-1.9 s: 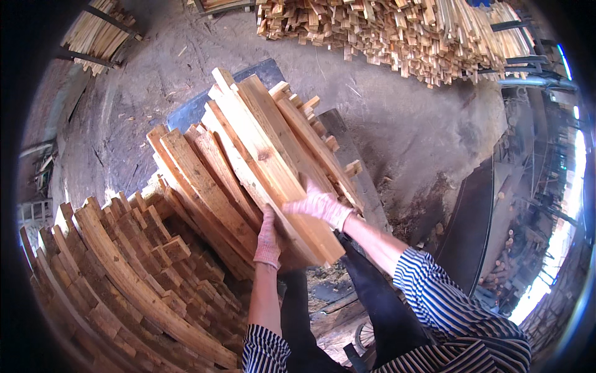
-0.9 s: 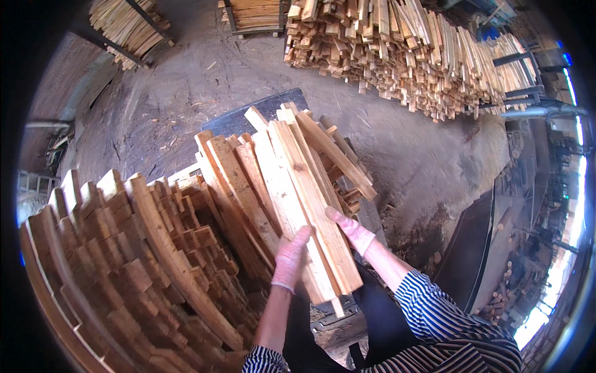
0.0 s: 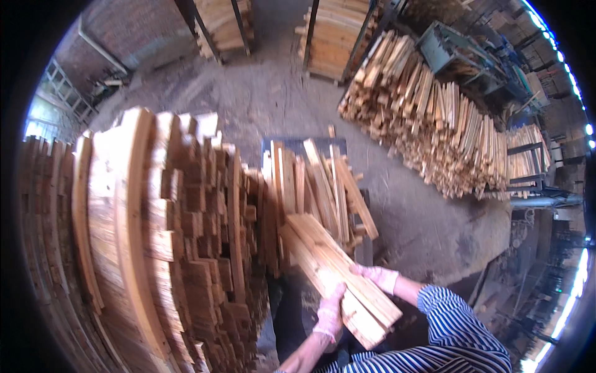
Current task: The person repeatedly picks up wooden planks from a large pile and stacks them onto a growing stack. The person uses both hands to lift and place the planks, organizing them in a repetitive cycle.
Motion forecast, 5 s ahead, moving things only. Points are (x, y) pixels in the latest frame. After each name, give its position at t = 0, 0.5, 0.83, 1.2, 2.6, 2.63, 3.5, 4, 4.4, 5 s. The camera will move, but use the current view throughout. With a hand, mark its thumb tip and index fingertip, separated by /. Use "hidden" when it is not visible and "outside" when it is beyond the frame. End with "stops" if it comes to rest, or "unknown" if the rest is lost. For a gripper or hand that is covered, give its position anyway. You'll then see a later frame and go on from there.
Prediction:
bundle of wooden planks: (340, 275) (270, 283) (138, 364) (131, 362) outside outside outside outside outside outside
left hand: (345, 285)/(345, 281) (358, 343)/(315, 312) outside/(182, 362) outside/(146, 368) outside outside outside outside outside outside
right hand: (354, 269)/(343, 273) (376, 321)/(323, 246) outside/(125, 320) (128, 354)/(106, 314) outside/(130, 368) outside/(129, 365) outside outside/(136, 368) (140, 353)/(119, 336) (133, 372)/(120, 353)

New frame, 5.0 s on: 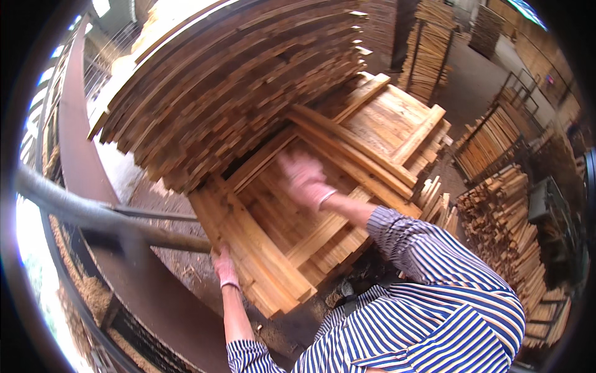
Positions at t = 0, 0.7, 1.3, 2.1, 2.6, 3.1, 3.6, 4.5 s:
bundle of wooden planks: (253, 244) (253, 243) (253, 241) (245, 250) (241, 243) stops
bundle of wooden planks: hidden hidden hidden (427, 236) (427, 236) (427, 233) (424, 233) (440, 240)
left hand: (221, 244)/(215, 244) (222, 238)/(216, 239) (224, 237)/(217, 238) (219, 240)/(216, 243) (287, 318)/(285, 325) (414, 241)/(402, 225) (412, 232)/(402, 213) (448, 256)/(436, 240)
right hand: (279, 186)/(285, 169) (341, 145)/(341, 126) (273, 208)/(277, 191) (246, 208)/(261, 194) (392, 267)/(391, 271) (448, 263)/(456, 265) (440, 255)/(445, 258) (441, 260)/(436, 257)

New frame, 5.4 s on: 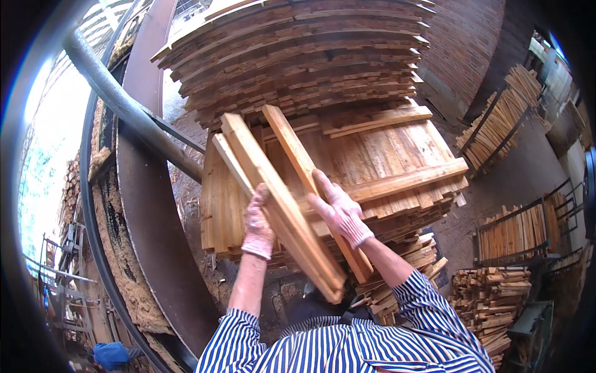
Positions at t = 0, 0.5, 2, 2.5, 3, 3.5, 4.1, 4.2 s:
bundle of wooden planks: (284, 200) (250, 211) (271, 191) (275, 177) stops
bundle of wooden planks: hidden hidden (397, 268) (397, 268) (400, 263) (402, 265) (408, 269) (410, 270)
left hand: (264, 187)/(276, 184) (224, 187)/(236, 188) (197, 180)/(204, 183) (307, 280)/(302, 284) (368, 268)/(362, 250) (374, 279)/(367, 262) (385, 274)/(384, 273) (387, 275)/(387, 274)
right hand: (311, 199)/(320, 171) (246, 178)/(260, 166) (273, 163)/(289, 162) (369, 290)/(370, 290) (378, 274)/(386, 285) (387, 278)/(385, 277) (402, 284)/(407, 284) (402, 283)/(409, 284)

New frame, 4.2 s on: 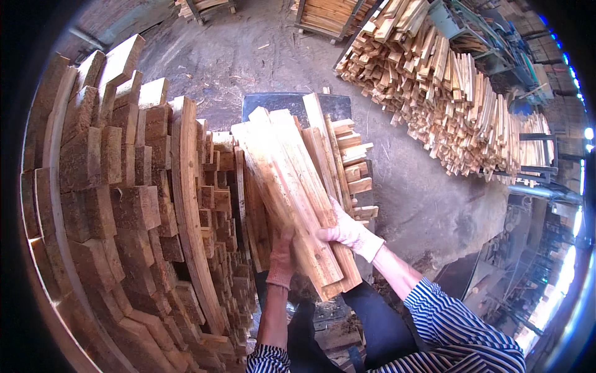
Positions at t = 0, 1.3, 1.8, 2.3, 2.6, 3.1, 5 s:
bundle of wooden planks: (296, 200) (347, 284) hidden hidden hidden hidden outside
left hand: (291, 236)/(289, 222) (363, 324)/(322, 283) unknown
right hand: (316, 234)/(325, 195) (381, 314)/(373, 252) unknown

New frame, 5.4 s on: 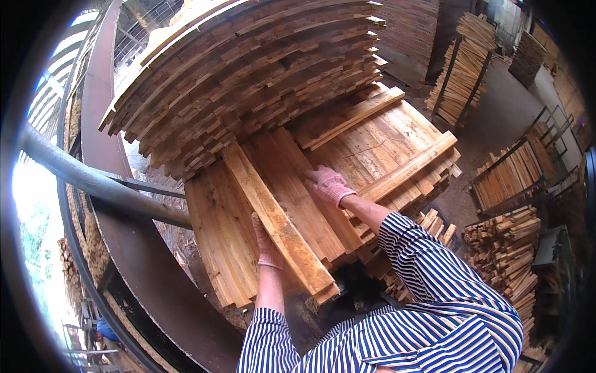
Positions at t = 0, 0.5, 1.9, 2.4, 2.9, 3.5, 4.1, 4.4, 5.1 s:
bundle of wooden planks: (281, 219) (291, 217) (309, 184) (316, 191) (313, 186) stops
bundle of wooden planks: hidden hidden hidden (427, 257) (427, 257) (429, 263) (429, 262) (432, 265) (446, 265)
left hand: (252, 215)/(276, 205) (267, 212)/(278, 203) (299, 187)/(299, 178) (317, 192)/(303, 177) (383, 296)/(377, 291) (402, 299)/(399, 294) (410, 296)/(400, 289) (416, 292)/(403, 289) (420, 291)/(412, 286)
right hand: (307, 181)/(307, 171) (298, 204)/(306, 171) (300, 183)/(299, 161) (312, 161)/(320, 156) (412, 292)/(410, 295) (426, 277)/(424, 283) (420, 278)/(415, 278) (426, 280)/(420, 280) (420, 283)/(415, 280)

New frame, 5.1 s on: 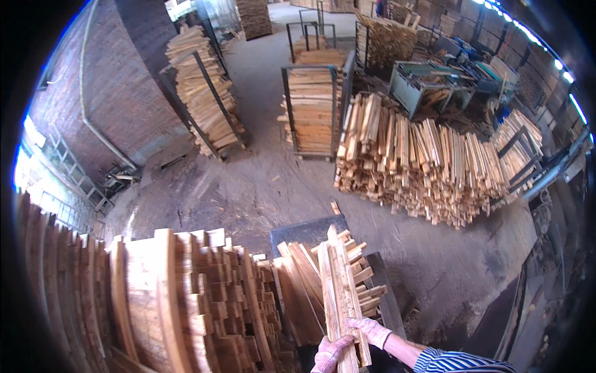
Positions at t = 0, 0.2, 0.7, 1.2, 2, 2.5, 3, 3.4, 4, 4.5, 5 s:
bundle of wooden planks: (341, 294) (342, 271) (88, 321) (80, 350) outside outside outside outside (150, 359) (156, 354) hidden
left hand: (351, 339)/(343, 336) (354, 351)/(334, 335) unknown
right hand: (346, 322)/(341, 322) (357, 309)/(347, 304) outside/(135, 369) outside/(81, 348) (140, 364)/(130, 336) outside (141, 359)/(133, 333) outside (123, 353)/(122, 329) (318, 361)/(321, 353) (347, 306)/(355, 298)

